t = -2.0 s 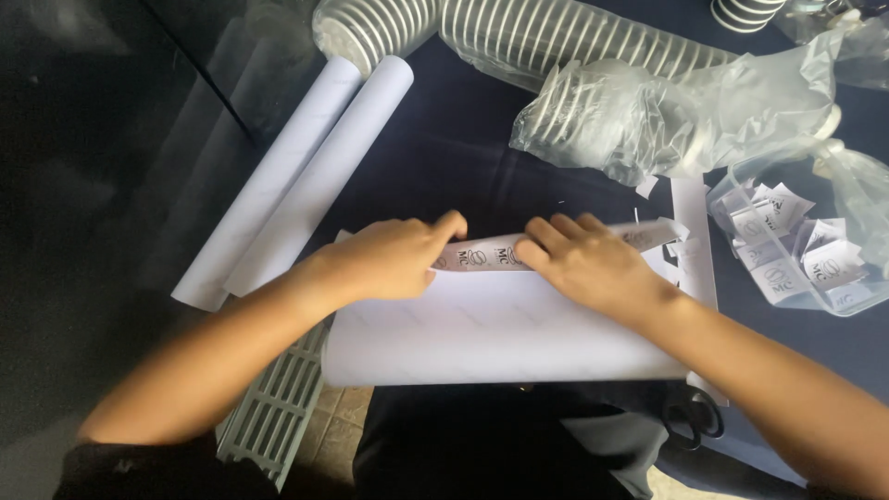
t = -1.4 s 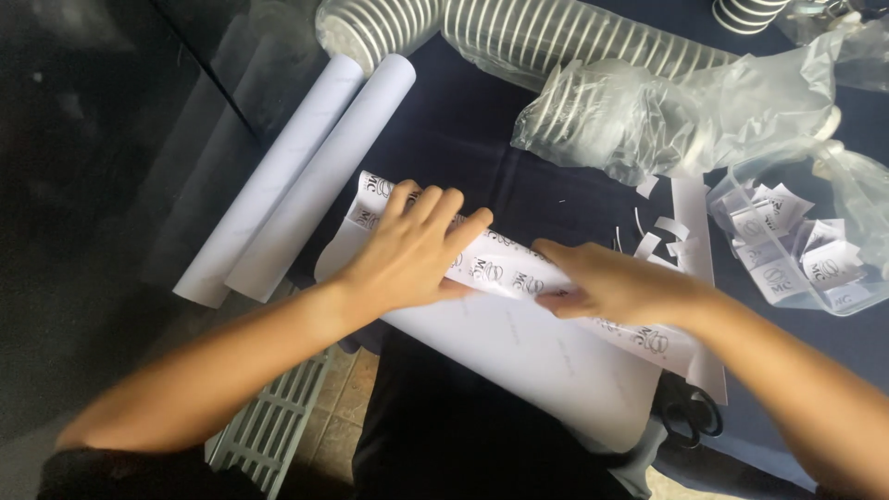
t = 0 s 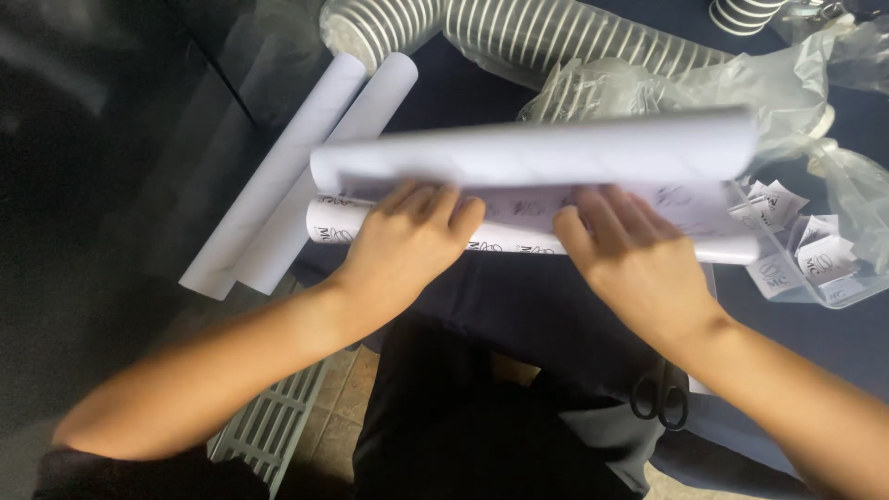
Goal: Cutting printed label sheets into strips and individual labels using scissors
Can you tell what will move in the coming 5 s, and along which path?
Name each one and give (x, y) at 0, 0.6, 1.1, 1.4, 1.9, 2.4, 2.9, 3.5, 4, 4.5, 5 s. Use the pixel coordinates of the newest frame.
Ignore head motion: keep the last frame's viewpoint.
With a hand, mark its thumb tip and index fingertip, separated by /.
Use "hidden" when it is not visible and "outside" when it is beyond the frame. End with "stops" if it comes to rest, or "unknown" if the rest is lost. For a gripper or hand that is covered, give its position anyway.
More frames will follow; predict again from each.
white MC logo label sheet: (532, 192) (553, 150) (559, 129) (541, 211) (522, 222) (526, 195) (525, 202) (520, 181) (515, 176) (492, 170) (496, 187)
left hand: (450, 197)/(459, 214) (467, 169)/(484, 173) (432, 173)/(463, 153) (481, 275)/(483, 192) (456, 236)/(480, 227) (455, 198)/(481, 202) (452, 206)/(463, 212) (477, 188)/(476, 198) (438, 186)/(460, 181) (436, 170)/(448, 171) (431, 191)/(471, 157)
right hand: (581, 209)/(580, 227) (627, 156)/(593, 154) (638, 177)/(604, 124) (628, 207)/(603, 195) (601, 277)/(560, 227) (606, 216)/(572, 193) (589, 261)/(574, 204) (583, 200)/(560, 178) (635, 216)/(564, 174) (658, 183)/(611, 166) (665, 203)/(603, 173)

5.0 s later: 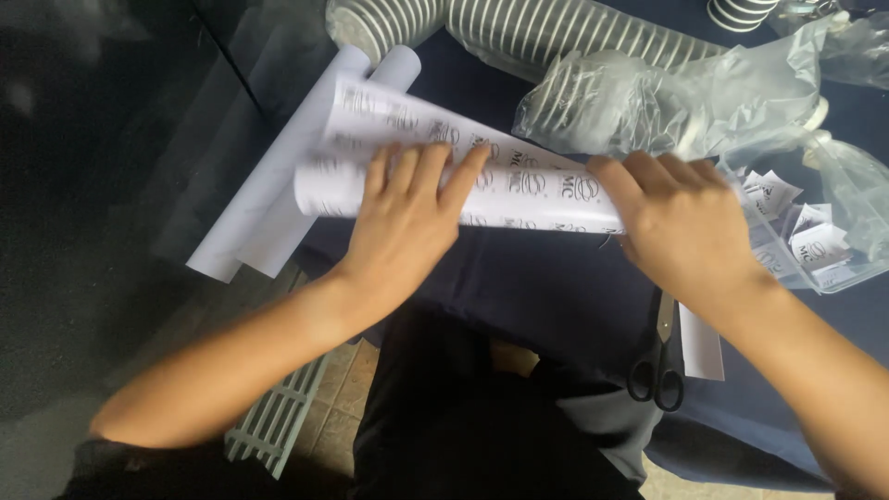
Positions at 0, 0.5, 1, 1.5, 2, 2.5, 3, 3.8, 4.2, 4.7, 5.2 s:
white MC logo label sheet: (503, 178) (531, 176) (515, 201) (536, 214) (521, 252) (548, 262) (574, 258) (492, 274) (478, 249) (528, 263) (505, 277)
left hand: (439, 181)/(479, 146) (464, 174)/(485, 168) (466, 167)/(484, 176) (421, 202)/(454, 186) (452, 179)/(464, 191) (413, 312)/(451, 283) (450, 308)/(472, 257) (453, 214)/(455, 218) (426, 165)/(454, 181) (393, 295)/(435, 269) (463, 212)/(451, 202)
right hand: (668, 196)/(607, 165) (635, 214)/(631, 160) (625, 250)/(588, 184) (665, 200)/(611, 180) (644, 344)/(589, 296) (655, 203)/(643, 211) (710, 195)/(675, 215) (636, 417)/(554, 310) (608, 384)/(578, 330) (670, 222)/(638, 213) (659, 416)/(600, 353)

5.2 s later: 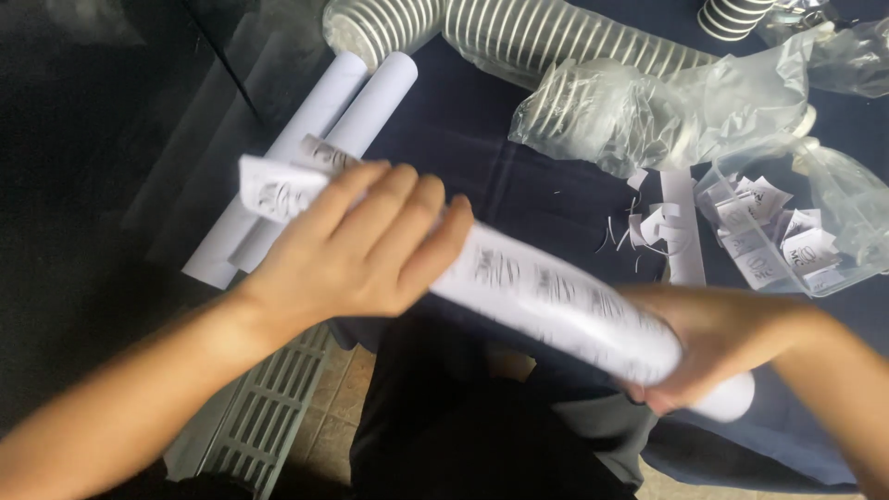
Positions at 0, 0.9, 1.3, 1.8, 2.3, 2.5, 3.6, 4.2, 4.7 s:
white MC logo label sheet: (503, 281) (562, 253) (534, 265) (547, 264) (533, 256) (534, 273) (598, 178) (611, 207) (492, 206)
left hand: (461, 216)/(449, 205) (418, 290)/(437, 239) (422, 213)/(430, 234) (422, 312)/(438, 277) (412, 200)/(440, 206) (407, 323)/(438, 284) (540, 323)/(524, 210) (480, 276)/(446, 201) (332, 212)/(319, 207)
right hand: (655, 417)/(596, 355) (636, 213)/(648, 210) (660, 307)/(636, 276) (654, 204)/(650, 213) (651, 314)/(640, 280) (646, 231)/(626, 218) (549, 299)/(562, 213) (721, 266)/(629, 218) (660, 236)/(694, 178)

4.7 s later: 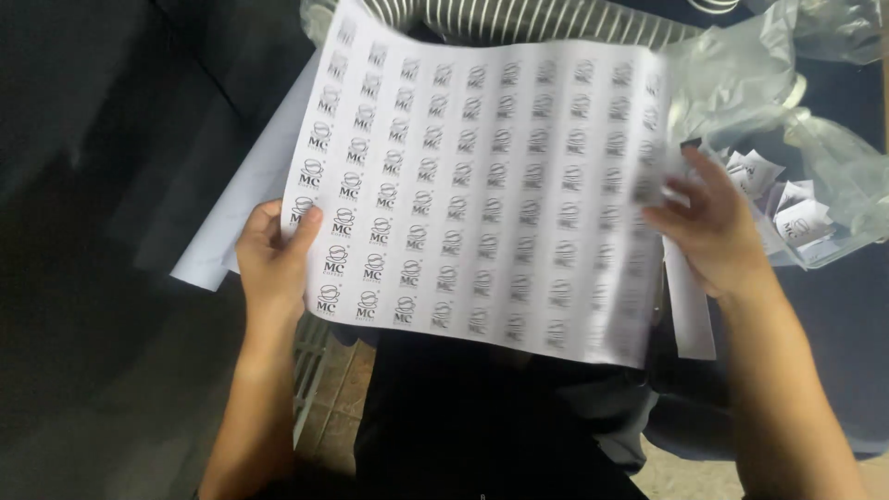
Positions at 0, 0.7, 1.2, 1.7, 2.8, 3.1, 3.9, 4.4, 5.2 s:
white MC logo label sheet: (479, 194) (474, 210) (476, 216) (518, 174) (579, 139) stops
black-handled scissors: hidden (663, 334) (673, 353) (622, 346) (490, 328) (497, 329) (487, 327) stops
left hand: (316, 210)/(303, 206) (314, 299)/(269, 240) (322, 316)/(317, 266) (395, 293)/(372, 249) (455, 264)/(443, 171) (466, 270)/(453, 173) (463, 269)/(450, 171) (465, 272)/(450, 175) (461, 270)/(442, 173)
right hand: (651, 215)/(684, 155) (655, 370)/(675, 362) (694, 394)/(691, 364) unknown

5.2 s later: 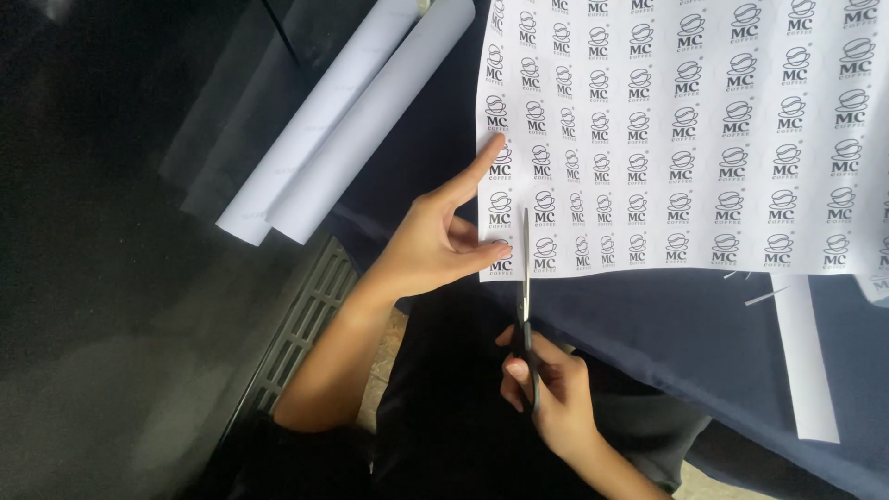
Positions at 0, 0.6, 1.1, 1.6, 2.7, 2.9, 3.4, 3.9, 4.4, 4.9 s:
white MC logo label sheet: (674, 114) (671, 114) (666, 116) (663, 115) (665, 109) (695, 120) (678, 124) (675, 137) (698, 114) (674, 136)
black-handled scissors: (525, 322) (513, 294) (511, 289) (506, 288) (523, 317) (543, 324) (532, 293) (544, 310) (571, 318) (556, 301)
left hand: (505, 251)/(497, 139) (489, 245)/(500, 148) (488, 250)/(484, 154) (483, 248)/(475, 150) (474, 225)/(481, 106) (492, 244)/(501, 122) (466, 218)/(466, 112) (478, 159)/(486, 91) (508, 135)/(490, 54) (477, 192)/(490, 111)
right hand: (513, 360)/(499, 347) (508, 333)/(480, 319) (504, 325)/(476, 315) (497, 321)/(476, 317) (569, 369)/(495, 344) (571, 368)/(511, 355) (561, 306)/(507, 314) (560, 347)/(533, 349) (585, 359)/(546, 348) (586, 321)/(538, 329)

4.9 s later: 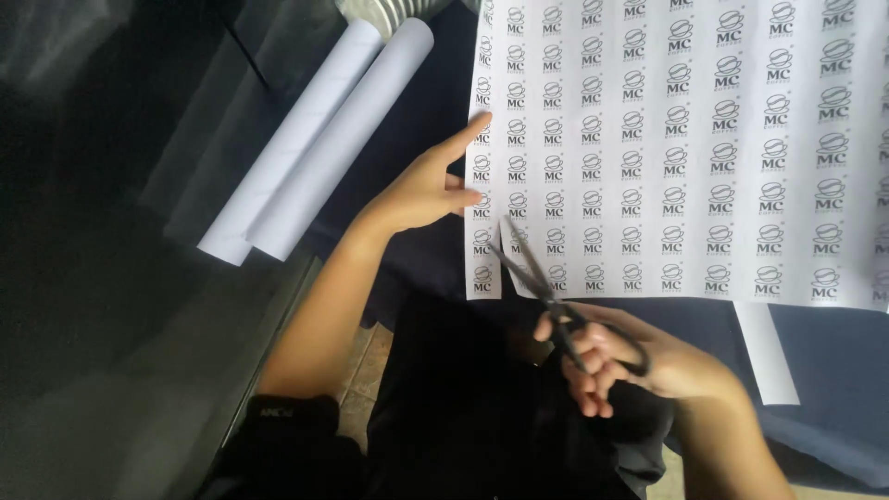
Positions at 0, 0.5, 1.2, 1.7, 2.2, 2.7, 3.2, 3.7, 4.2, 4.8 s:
white MC logo label sheet: (674, 136) (680, 144) (670, 157) (676, 153) (684, 157) (687, 153) (683, 155) (681, 158) (681, 158) (689, 159)
black-handled scissors: (553, 306) (564, 303) (601, 310) (561, 302) (545, 284) (547, 275) (539, 274) (534, 273) (536, 275) (543, 256)
left hand: (476, 197)/(487, 116) (503, 215)/(503, 147) (502, 223)/(499, 154) (508, 222)/(500, 148) (512, 244)/(508, 152) (520, 251)/(506, 153) (512, 251)/(501, 155) (509, 249)/(500, 155) (509, 209)/(509, 151) (510, 216)/(509, 145)
right hand: (580, 327)/(537, 333) (589, 323)/(565, 347) (650, 330)/(625, 366) (571, 327)/(552, 342) (543, 309)/(528, 322) (537, 313)/(522, 318) (535, 310)/(525, 325) (525, 304)/(520, 327) (529, 305)/(519, 322) (533, 292)/(520, 296)

